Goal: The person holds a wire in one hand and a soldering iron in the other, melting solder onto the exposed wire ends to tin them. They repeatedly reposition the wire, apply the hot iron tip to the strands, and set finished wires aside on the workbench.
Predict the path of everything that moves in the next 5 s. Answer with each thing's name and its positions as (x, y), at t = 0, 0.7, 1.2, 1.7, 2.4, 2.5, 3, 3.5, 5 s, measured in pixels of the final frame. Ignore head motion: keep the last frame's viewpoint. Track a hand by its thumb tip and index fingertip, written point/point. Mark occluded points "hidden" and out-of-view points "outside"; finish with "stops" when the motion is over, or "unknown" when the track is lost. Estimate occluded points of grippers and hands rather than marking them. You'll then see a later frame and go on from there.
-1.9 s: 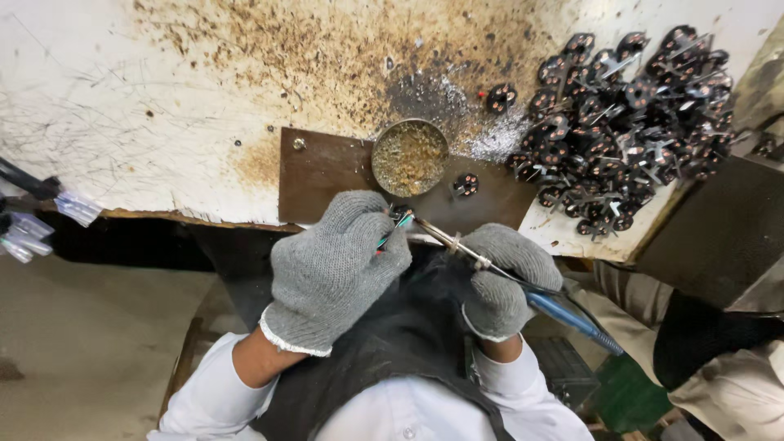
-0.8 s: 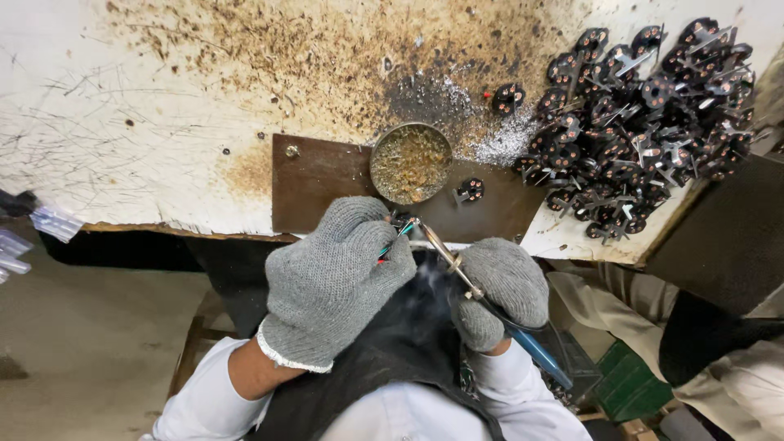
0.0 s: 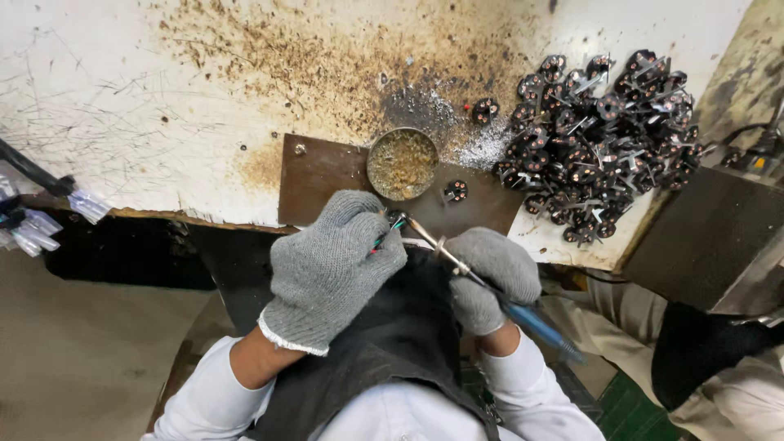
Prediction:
blue-handled soldering iron: (490, 289) (512, 270) (587, 315) (440, 283) (474, 285) (498, 293) (480, 281) (480, 276) (435, 267)
black cable with red and green wires: (382, 239) (385, 235) (381, 239) (387, 239) (409, 258) (420, 266) (427, 278) (415, 278) (394, 242)
round black connector with metal terminals: (396, 218) (398, 219) (398, 220) (402, 230) (419, 252) (426, 255) hidden hidden (414, 246)
left hand: (393, 237)/(380, 231) (394, 230)/(380, 231) (393, 231)/(379, 226) (391, 281)/(390, 253) (414, 291)/(411, 269) (415, 294)/(410, 272) (421, 301)/(421, 277) (410, 297)/(407, 286) (390, 250)/(382, 242)
right hand: (447, 272)/(446, 255) (500, 273)/(545, 229) (522, 295)/(545, 278) (413, 279)/(409, 268) (450, 262)/(453, 259) (446, 275)/(468, 277) (433, 277)/(483, 260) (435, 275)/(497, 240) (389, 252)/(420, 244)

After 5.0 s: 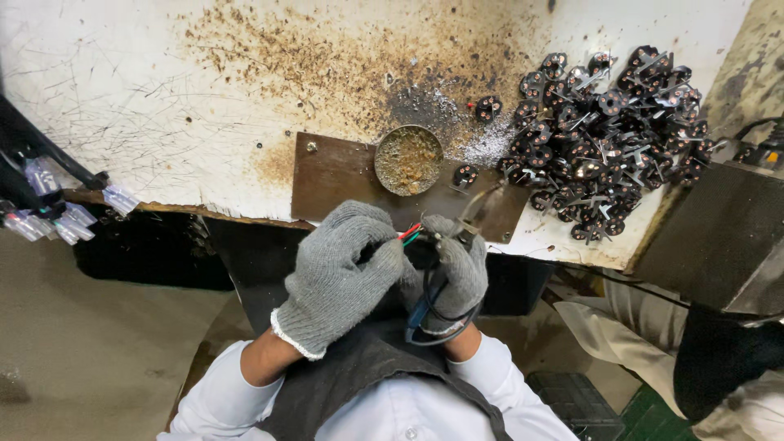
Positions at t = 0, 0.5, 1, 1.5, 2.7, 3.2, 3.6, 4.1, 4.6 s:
blue-handled soldering iron: (443, 263) (446, 247) (453, 250) (429, 258) (451, 262) (490, 293) (462, 301) (467, 299) (484, 295)
black cable with red and green wires: (403, 238) (387, 209) (393, 208) (388, 217) (398, 224) stops
round black connector with metal terminals: (423, 243) (419, 223) (427, 223) (405, 225) (404, 214) stops
left hand: (398, 244)/(390, 236) (398, 216)/(378, 215) (408, 211)/(389, 213) (384, 227)/(382, 218) (398, 245)/(384, 233) (406, 240)/(389, 229) stops
right hand: (398, 250)/(429, 240) (401, 235)/(439, 219) (406, 241)/(451, 228) (400, 243)/(421, 238) (434, 254)/(468, 232) (444, 280)/(455, 254) (433, 303)/(444, 271) (442, 288)/(445, 267) (450, 288)/(461, 262)

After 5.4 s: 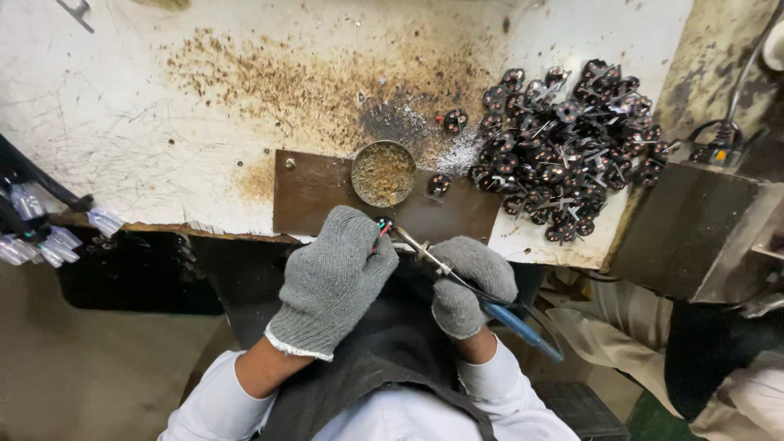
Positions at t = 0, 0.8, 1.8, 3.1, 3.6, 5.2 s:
blue-handled soldering iron: (475, 292) (518, 267) (419, 280) (462, 235) (464, 257) (468, 248)
black cable with red and green wires: (379, 236) (379, 237) (321, 231) (344, 223) (345, 223) outside
round black connector with metal terminals: (383, 225) (384, 228) (329, 212) (352, 205) (353, 206) hidden
round black connector with metal terminals: hidden hidden hidden (436, 198) (446, 217) (423, 198)
left hand: (386, 242)/(372, 242) (388, 237)/(375, 235) (333, 228)/(315, 229) (354, 222)/(339, 222) (355, 222)/(340, 222) unknown
right hand: (438, 282)/(439, 260) (489, 255)/(523, 224) (386, 255)/(391, 237) (436, 210)/(470, 195) (449, 217)/(453, 207) (448, 220)/(455, 202)

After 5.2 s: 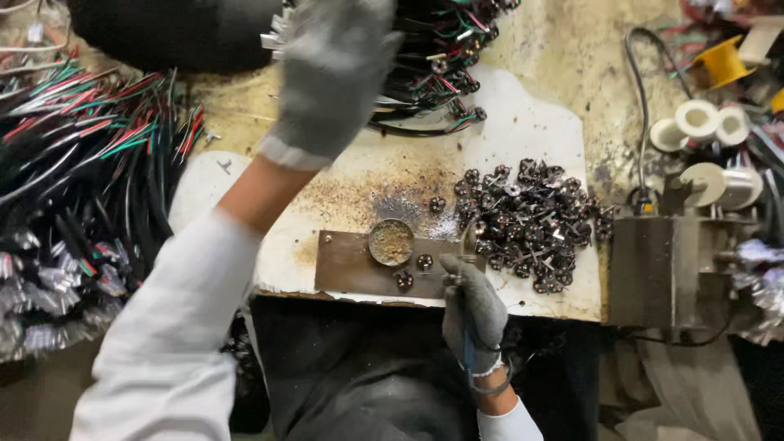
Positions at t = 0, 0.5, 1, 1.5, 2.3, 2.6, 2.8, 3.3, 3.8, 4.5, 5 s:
blue-handled soldering iron: (467, 300) (494, 313) (495, 339) (480, 322) (470, 316) (473, 325) (476, 326) (505, 289) (433, 311) (484, 356) (481, 350)
black cable with red and green wires: hidden (132, 160) (408, 337) (413, 321) (416, 320) (401, 332) (413, 336) (406, 306) (360, 272) (396, 300) (398, 297)
left hand: (402, 22)/outside (124, 199)/(121, 205) (393, 342)/(395, 336) (411, 332)/(409, 326) (407, 329)/(407, 325) (397, 336)/(394, 346) (407, 331)/(406, 332) (398, 305)/(395, 302) (379, 262)/(370, 266) (396, 308)/(390, 296) (397, 303)/(389, 292)
right hand: (448, 280)/(450, 264) (514, 324)/(516, 302) (466, 292)/(486, 285) (442, 332)/(465, 301) (427, 328)/(454, 290) (427, 333)/(459, 293) (428, 340)/(465, 299) (459, 293)/(494, 268) (414, 292)/(416, 279) (453, 348)/(460, 331) (450, 338)/(454, 322)

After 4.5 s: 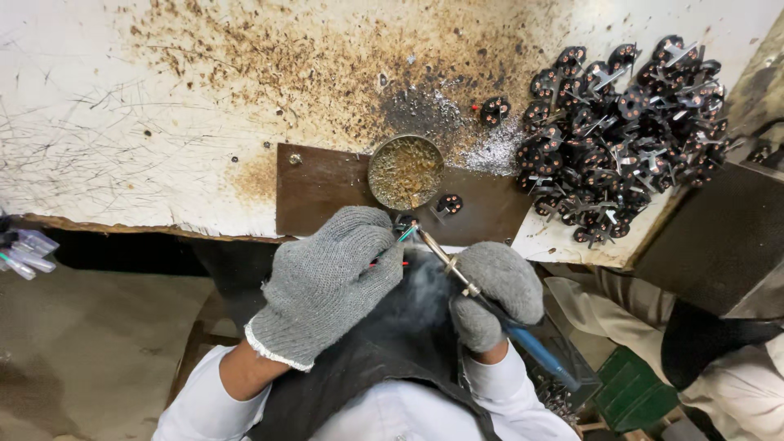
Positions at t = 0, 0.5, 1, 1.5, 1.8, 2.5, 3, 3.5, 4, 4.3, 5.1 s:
blue-handled soldering iron: (492, 309) (493, 307) (499, 301) (495, 307) (473, 306) (513, 279) (530, 267) (505, 237) (453, 273) (489, 269) (495, 281)
black cable with red and green wires: (394, 245) (398, 241) (397, 242) (402, 238) (399, 239) (394, 240) (397, 240) (325, 242) (324, 235) (347, 253) (422, 291)
round black connector with metal terminals: (405, 224) (405, 224) (405, 224) (405, 224) (405, 224) (405, 224) (410, 221) (345, 218) (346, 210) (371, 225) (426, 269)
round black connector with metal terminals: (450, 205) (450, 205) (450, 205) (450, 205) (450, 205) (450, 205) (450, 205) (476, 196) (468, 204) (464, 209) (469, 194)
left hand: (394, 255)/(387, 239) (395, 248)/(386, 233) (400, 249)/(389, 238) (397, 244)/(385, 247) (402, 244)/(390, 238) (400, 243)/(387, 236) (407, 238)/(388, 241) (345, 239)/(328, 238) (341, 233)/(321, 231) (368, 244)/(347, 233) (413, 307)/(411, 286)
right hand: (457, 296)/(465, 266) (458, 290)/(461, 258) (463, 293)/(469, 257) (454, 270)/(463, 260) (442, 294)/(455, 261) (484, 277)/(476, 256) (519, 237)/(547, 214) (475, 196)/(520, 175) (439, 222)/(444, 211) (471, 247)/(493, 232) (431, 295)/(492, 260)

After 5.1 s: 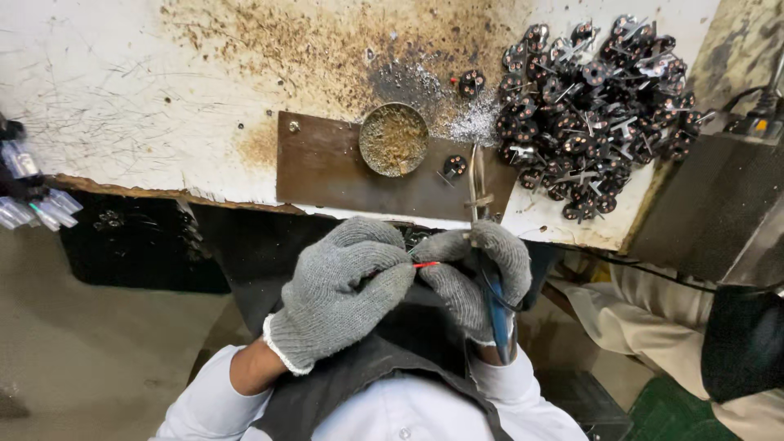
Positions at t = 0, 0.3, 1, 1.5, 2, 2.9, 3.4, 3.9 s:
blue-handled soldering iron: (486, 255) (499, 261) (466, 218) (438, 254) (439, 239) (489, 270) (445, 285) (457, 283)
black cable with red and green wires: (415, 263) (415, 252) (374, 189) (377, 226) (376, 199) (373, 217) (379, 208) (380, 208)
round black connector with metal terminals: (416, 236) (417, 232) (392, 185) (397, 212) (386, 201) (380, 198) stops
left hand: (406, 275)/(403, 255) (409, 278)/(404, 258) (381, 188)/(370, 184) (380, 222)/(371, 213) (374, 208)/(365, 202) (380, 217)/(369, 215) stops
right hand: (426, 275)/(481, 231) (436, 268)/(490, 228) (435, 200)/(461, 184) (417, 243)/(420, 223) (403, 219)/(426, 212) (449, 252)/(453, 234) (417, 291)/(431, 254) (424, 273)/(436, 248)

